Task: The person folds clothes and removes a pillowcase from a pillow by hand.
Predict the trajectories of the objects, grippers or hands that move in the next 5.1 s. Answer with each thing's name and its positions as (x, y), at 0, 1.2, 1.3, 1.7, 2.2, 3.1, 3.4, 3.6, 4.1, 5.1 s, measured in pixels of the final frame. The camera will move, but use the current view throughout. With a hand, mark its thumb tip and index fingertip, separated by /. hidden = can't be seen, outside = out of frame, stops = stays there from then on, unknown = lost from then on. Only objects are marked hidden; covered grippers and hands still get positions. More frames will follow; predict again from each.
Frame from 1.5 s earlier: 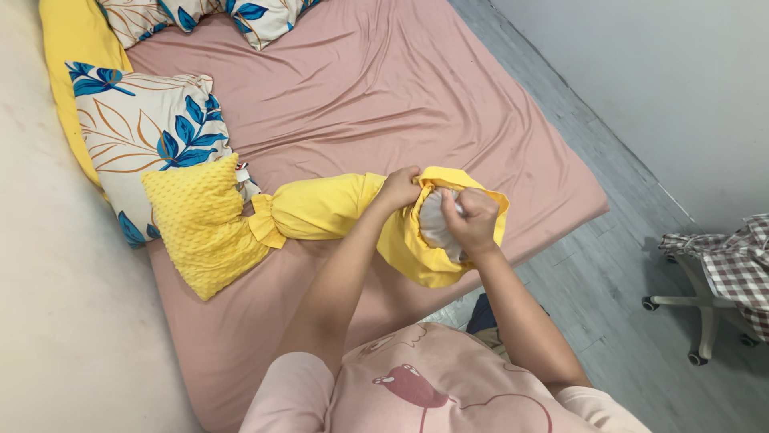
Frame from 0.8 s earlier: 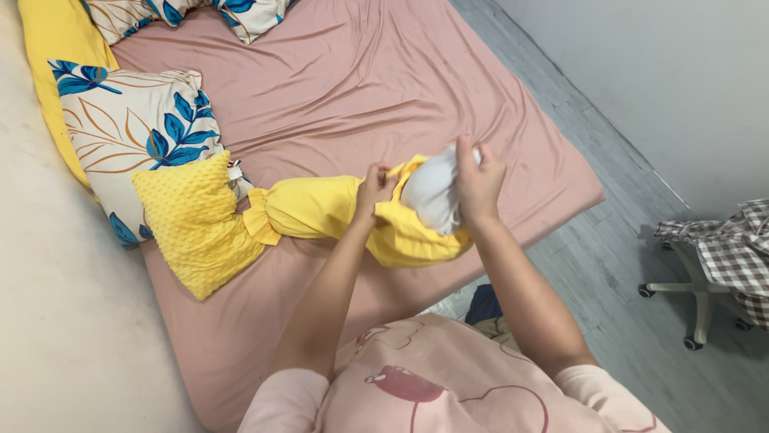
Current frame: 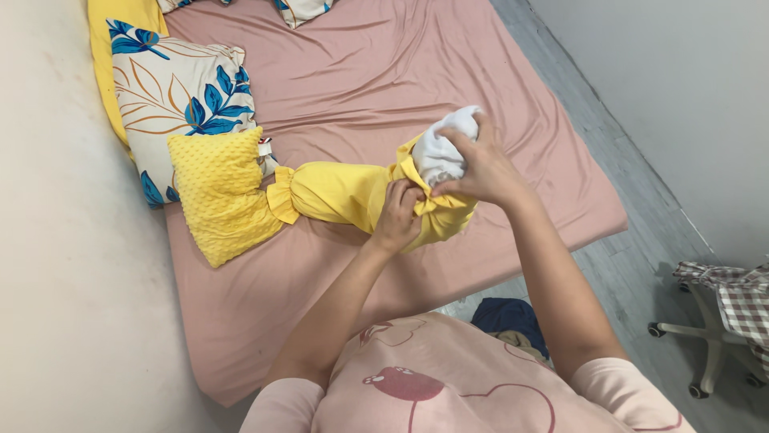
yellow ruffled bolster pillowcase: (361, 198) (362, 198) (360, 199) (353, 196) (341, 199) (372, 201) (371, 192) (362, 190) (338, 194) (317, 192)
white bolster pillow: (440, 154) (444, 175) (450, 172) (462, 199) (448, 205) (465, 144) (466, 155) (458, 161) (458, 183) (442, 140)
left hand: (414, 211)/(421, 196) (421, 230)/(420, 209) (421, 229)/(420, 210) (404, 163)/(395, 148) (384, 172)/(383, 174) (442, 211)/(427, 200) (419, 224)/(420, 218) (407, 228)/(401, 220) (382, 156)/(367, 136) (350, 125)/(343, 149)
right hand: (435, 196)/(442, 125) (450, 130)/(462, 131) (454, 132)/(461, 129) (465, 177)/(479, 171) (474, 185)/(498, 184) (508, 94)/(517, 90) (516, 100)/(527, 99) (516, 103)/(528, 106) (504, 145)/(525, 144) (473, 171)/(490, 112)

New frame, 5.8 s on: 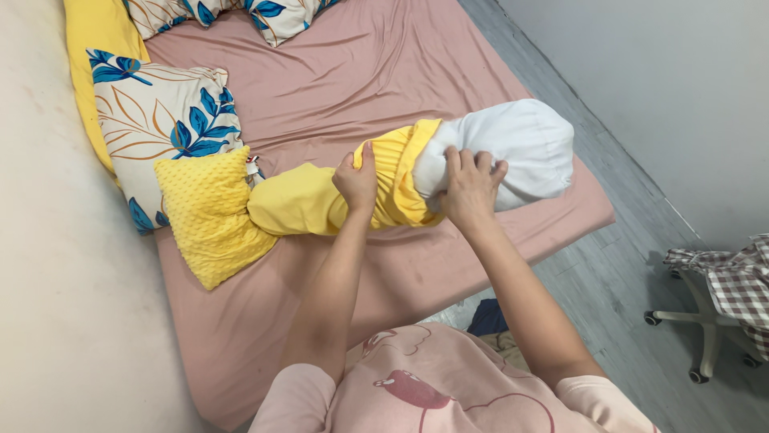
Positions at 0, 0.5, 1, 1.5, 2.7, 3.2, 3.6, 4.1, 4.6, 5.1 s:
yellow ruffled bolster pillowcase: (334, 196) (340, 199) (323, 207) (335, 210) (336, 194) (323, 196) (317, 196) (320, 211) (313, 229) (313, 222)
white bolster pillow: (493, 150) (492, 161) (478, 163) (482, 155) (500, 153) (489, 166) (475, 162) (481, 148) (454, 161) (480, 164)
left hand: (368, 142)/(360, 170) (383, 172)/(373, 187) (357, 193)/(349, 201) (388, 159)/(376, 164) (379, 158)/(374, 171) (346, 188)/(346, 188) (329, 198)/(318, 206) (366, 164)/(350, 154) (379, 182)/(352, 199) (371, 182)/(354, 190)
right hand: (445, 199)/(449, 148) (467, 190)/(463, 189) (476, 189)/(477, 197) (471, 196)/(479, 204) (454, 192)/(447, 181) (467, 200)/(463, 197) (467, 197)/(467, 200) (461, 201)/(467, 208) (444, 214)/(451, 166) (437, 201)/(431, 170)

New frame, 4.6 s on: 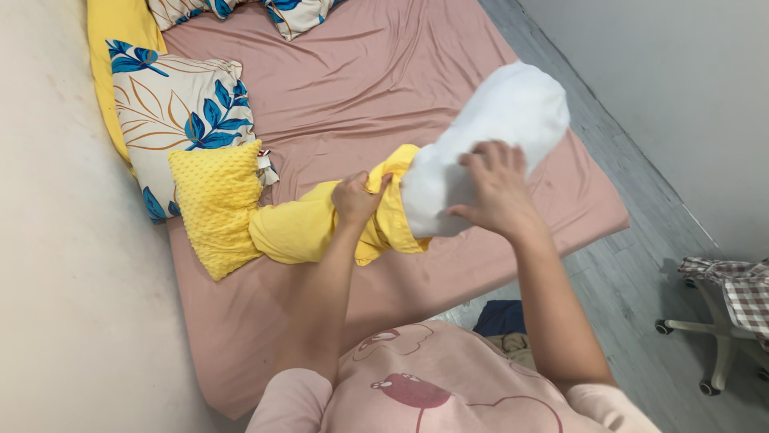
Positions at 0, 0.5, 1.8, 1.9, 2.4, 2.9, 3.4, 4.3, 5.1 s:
yellow ruffled bolster pillowcase: (324, 219) (325, 212) (344, 228) (345, 231) (325, 240) (323, 246) (322, 234) (329, 241) (318, 195)
white bolster pillow: (469, 156) (495, 161) (488, 169) (488, 167) (467, 170) (470, 212) (496, 203) (474, 206) (467, 193)
left hand: (392, 175)/(364, 191) (384, 174)/(367, 182) (340, 193)/(320, 177) (348, 182)/(335, 167) (357, 185)/(351, 200) (376, 202)/(364, 220) (374, 192)/(355, 196) (320, 210)/(310, 224) (328, 206)/(345, 201)
right hand: (456, 209)/(465, 161) (450, 197)/(444, 165) (456, 202)/(454, 203) (455, 203)/(454, 203) (460, 212)/(445, 198) (427, 260)/(422, 203) (418, 217)/(437, 209) (451, 197)/(455, 196) (470, 197)/(481, 195)

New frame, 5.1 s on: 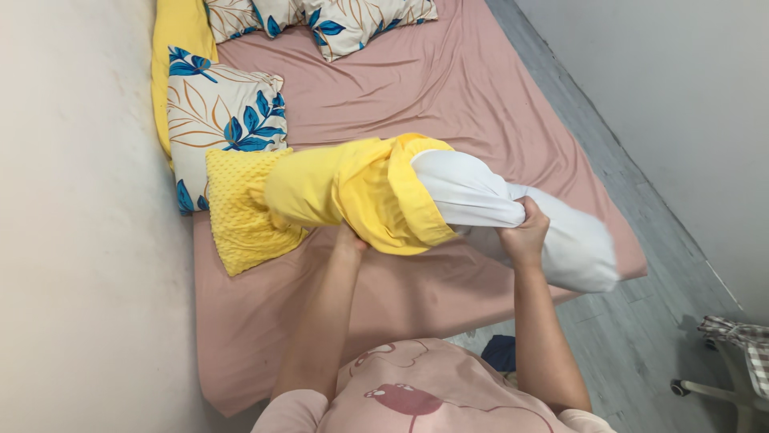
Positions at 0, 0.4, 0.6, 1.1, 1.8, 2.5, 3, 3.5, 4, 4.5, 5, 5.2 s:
yellow ruffled bolster pillowcase: (348, 186) (324, 151) (298, 119) (391, 118) (471, 134) (460, 146) (465, 157) (482, 158) (475, 160) (462, 163) (473, 163) (470, 163)
white bolster pillow: (493, 207) (468, 210) (438, 240) (409, 270) (407, 286) (403, 296) (396, 297) (390, 301) (394, 297) (408, 283) (390, 300) (400, 294)
left hand: (356, 198)/(372, 197) (335, 171)/(343, 167) (340, 157)/(320, 153) (407, 167)/(373, 146) (445, 177)/(411, 130) (427, 169)/(412, 133) (418, 151)/(409, 114) (389, 153)/(387, 141) (417, 153)/(421, 149) (401, 111)/(417, 111) (425, 209)/(414, 175) (435, 191)/(418, 162)
right hand: (496, 209)/(507, 210) (473, 226)/(490, 215) (442, 242)/(450, 227) (456, 230)/(472, 225) (459, 190)/(488, 159) (483, 187)/(526, 138) (467, 208)/(529, 150) (517, 177)/(546, 155) (500, 182)/(527, 155) (483, 193)/(513, 161) (505, 187)/(536, 161) (497, 190)/(521, 161)

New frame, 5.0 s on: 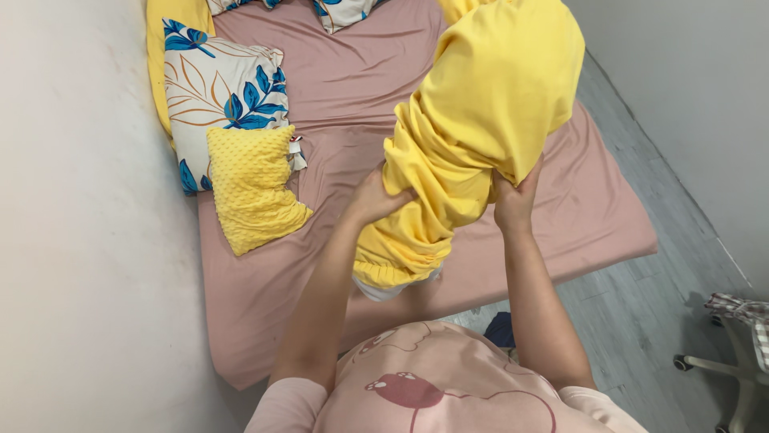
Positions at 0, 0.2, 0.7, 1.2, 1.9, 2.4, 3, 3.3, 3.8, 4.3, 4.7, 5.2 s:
yellow ruffled bolster pillowcase: (463, 144) (460, 145) (438, 131) (442, 139) (470, 125) (512, 122) (555, 115) (495, 145) (476, 154) (482, 143) (463, 144) (450, 157)
white bolster pillow: (390, 289) (399, 282) (403, 276) (404, 276) (412, 272) (410, 262) (324, 209) (313, 231) (311, 241) (317, 235) (314, 239) (302, 249)
left hand: (418, 195)/(404, 161) (427, 176)/(408, 148) (400, 138)/(394, 128) (393, 151)/(388, 148) (444, 134)/(405, 83) (401, 204)/(364, 142) (441, 129)/(427, 105) (413, 154)/(409, 156) (425, 122)/(425, 115) (435, 196)/(413, 177) (455, 167)/(448, 167) (380, 162)/(379, 170)
right hand: (497, 166)/(526, 137) (489, 169)/(511, 138) (512, 174)/(515, 130) (487, 146)/(464, 138) (469, 193)/(475, 141) (533, 145)/(557, 128) (576, 155)/(557, 128) (506, 181)/(502, 160) (455, 206)/(461, 187) (490, 179)/(504, 162) (446, 188)/(454, 171) (459, 192)/(459, 176)

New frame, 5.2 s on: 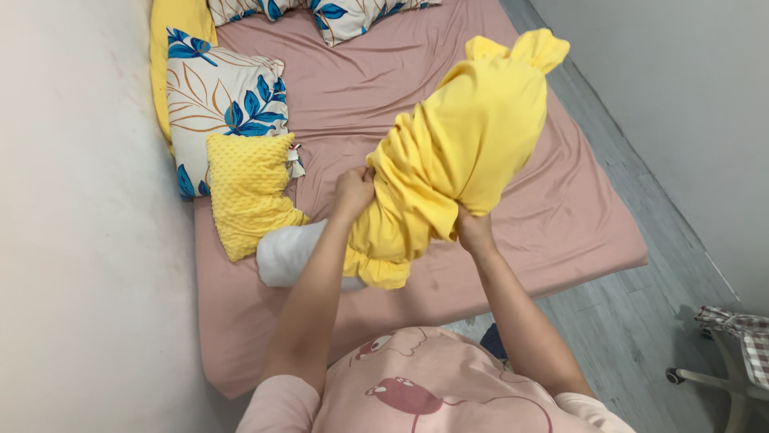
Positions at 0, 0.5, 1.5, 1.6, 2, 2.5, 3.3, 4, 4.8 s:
yellow ruffled bolster pillowcase: (442, 162) (435, 182) (461, 156) (452, 155) (458, 155) (453, 165) (442, 180) (444, 175) (439, 164)
white bolster pillow: (294, 255) (283, 251) (309, 243) (308, 245) (305, 242) (312, 250) (315, 248) (335, 263) (337, 263)
left hand: (372, 167)/(372, 175) (391, 144)/(392, 156) (422, 185)/(419, 183) (418, 184)/(413, 183) (345, 211)/(332, 189) (382, 211)/(361, 168) (382, 235)/(372, 195) (401, 245)/(375, 190) (397, 220)/(394, 197)
right hand: (451, 197)/(451, 181) (440, 229)/(435, 206) (440, 204)/(443, 189) (452, 191)/(457, 177) (478, 170)/(486, 156) (480, 197)/(470, 175) (475, 191)/(520, 179) (446, 160)/(460, 161) (471, 164)/(496, 148)

